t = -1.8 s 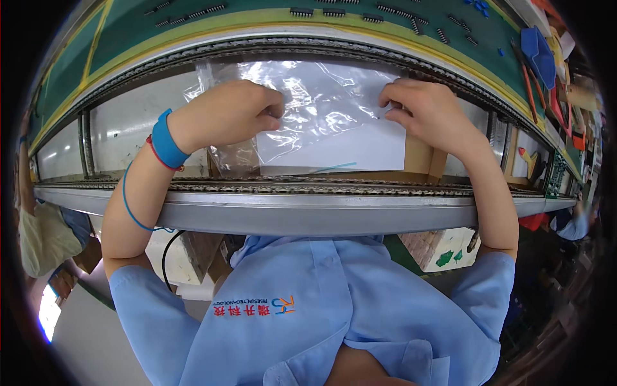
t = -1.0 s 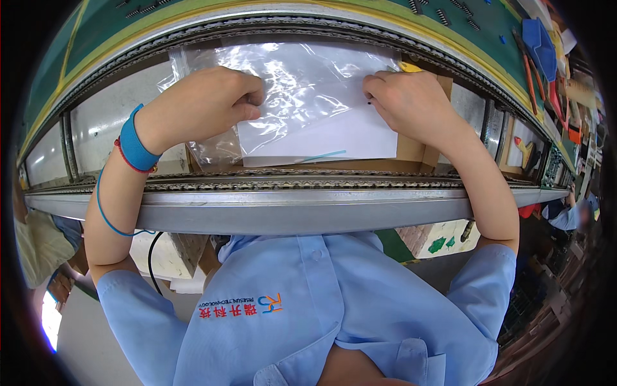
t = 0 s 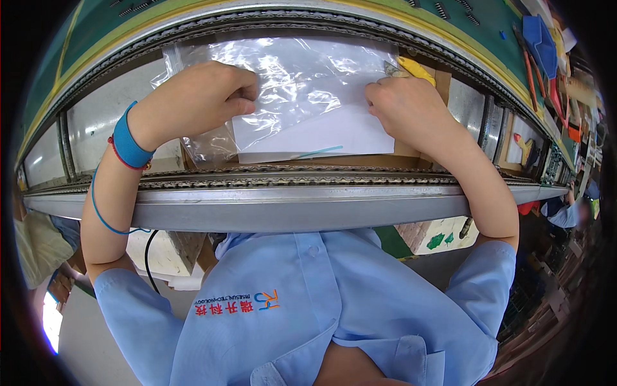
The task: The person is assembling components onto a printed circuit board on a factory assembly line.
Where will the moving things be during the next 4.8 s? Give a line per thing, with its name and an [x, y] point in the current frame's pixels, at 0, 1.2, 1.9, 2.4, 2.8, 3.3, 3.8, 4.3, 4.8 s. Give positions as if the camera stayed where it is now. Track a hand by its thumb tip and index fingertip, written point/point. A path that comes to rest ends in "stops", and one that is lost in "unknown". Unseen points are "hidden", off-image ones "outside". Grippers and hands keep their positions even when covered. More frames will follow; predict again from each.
left hand: [245, 108]/[243, 100] [243, 110]/[243, 100] [244, 111]/[240, 103] [273, 121]/[271, 118] [298, 31]/[332, 94] [289, 40]/[310, 91] [285, 24]/[304, 84] [253, 25]/[208, 101] [124, 301]/[136, 300]
right hand: [377, 107]/[384, 103] [359, 136]/[358, 130] [364, 129]/[368, 123] [362, 134]/[365, 125] [405, 138]/[302, 37] [519, 39]/[349, 9] [517, 36]/[365, 6] [452, 41]/[378, 37] [401, 68]/[347, 71]

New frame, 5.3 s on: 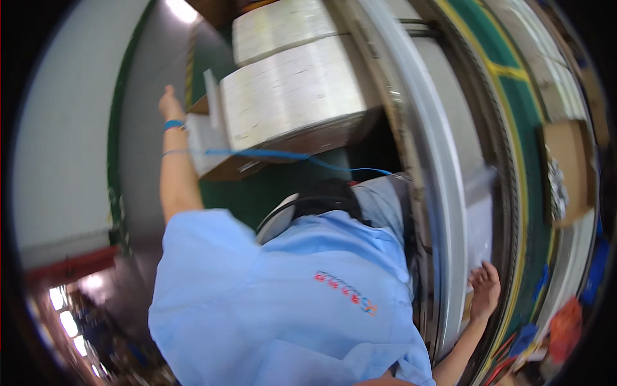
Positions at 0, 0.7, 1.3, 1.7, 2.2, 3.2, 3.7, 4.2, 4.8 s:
left hand: [178, 82]/[183, 89] [492, 223]/[499, 232] [455, 238]/[457, 232] [451, 237]/[454, 229] [452, 236]/[455, 229] [443, 235]/[449, 227] [447, 227]/[449, 226] [443, 233]/[449, 227] [442, 234]/[449, 227]
right hand: [498, 287]/[485, 265] [457, 285]/[466, 276] [453, 295]/[461, 281] [454, 296]/[462, 281] [456, 297]/[464, 282] [450, 297]/[457, 283] [454, 294]/[458, 282] [458, 297]/[465, 282] [457, 300]/[467, 283]

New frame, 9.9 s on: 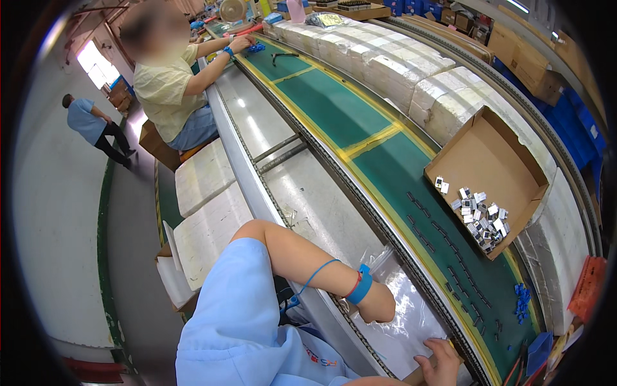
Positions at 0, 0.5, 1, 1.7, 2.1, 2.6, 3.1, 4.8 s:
left hand: [365, 320]/[373, 314] [365, 321]/[373, 314] [368, 315]/[372, 314] [365, 319]/[372, 314] [365, 322]/[372, 314] [367, 323]/[374, 315] [362, 320]/[369, 316] outside

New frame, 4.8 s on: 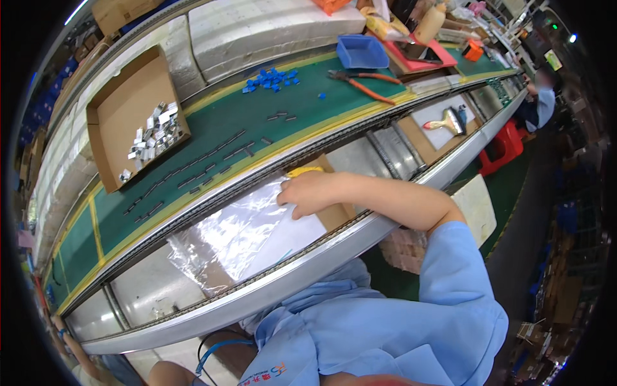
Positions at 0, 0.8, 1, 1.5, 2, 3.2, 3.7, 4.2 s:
left hand: outside [246, 260]/[235, 245] [243, 261]/[236, 248] [236, 268]/[232, 253] [236, 264]/[232, 252] [131, 178]/[128, 169] [142, 150]/[142, 142] [124, 166]/[122, 153]
right hand: [297, 220]/[284, 206] [292, 209]/[281, 198] [290, 141]/[284, 131] [329, 95]/[330, 90] [327, 97]/[328, 92] [317, 89]/[314, 87] [326, 88]/[323, 87] unknown

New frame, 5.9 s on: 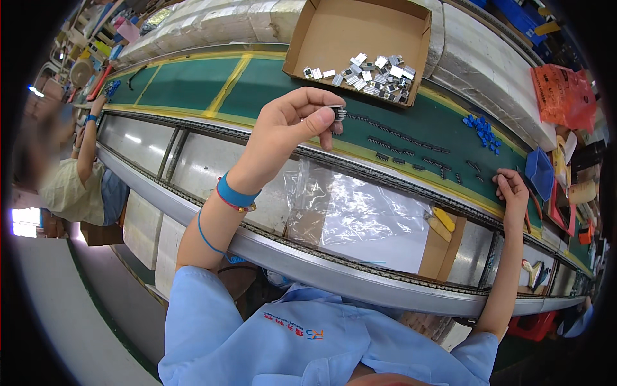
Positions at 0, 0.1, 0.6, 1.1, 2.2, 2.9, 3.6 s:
left hand: [331, 113]/[339, 105] [330, 113]/[340, 107] [330, 110]/[340, 109] [323, 81]/[326, 62] [347, 204]/[352, 202] [348, 202]/[357, 200] [360, 204]/[359, 201]

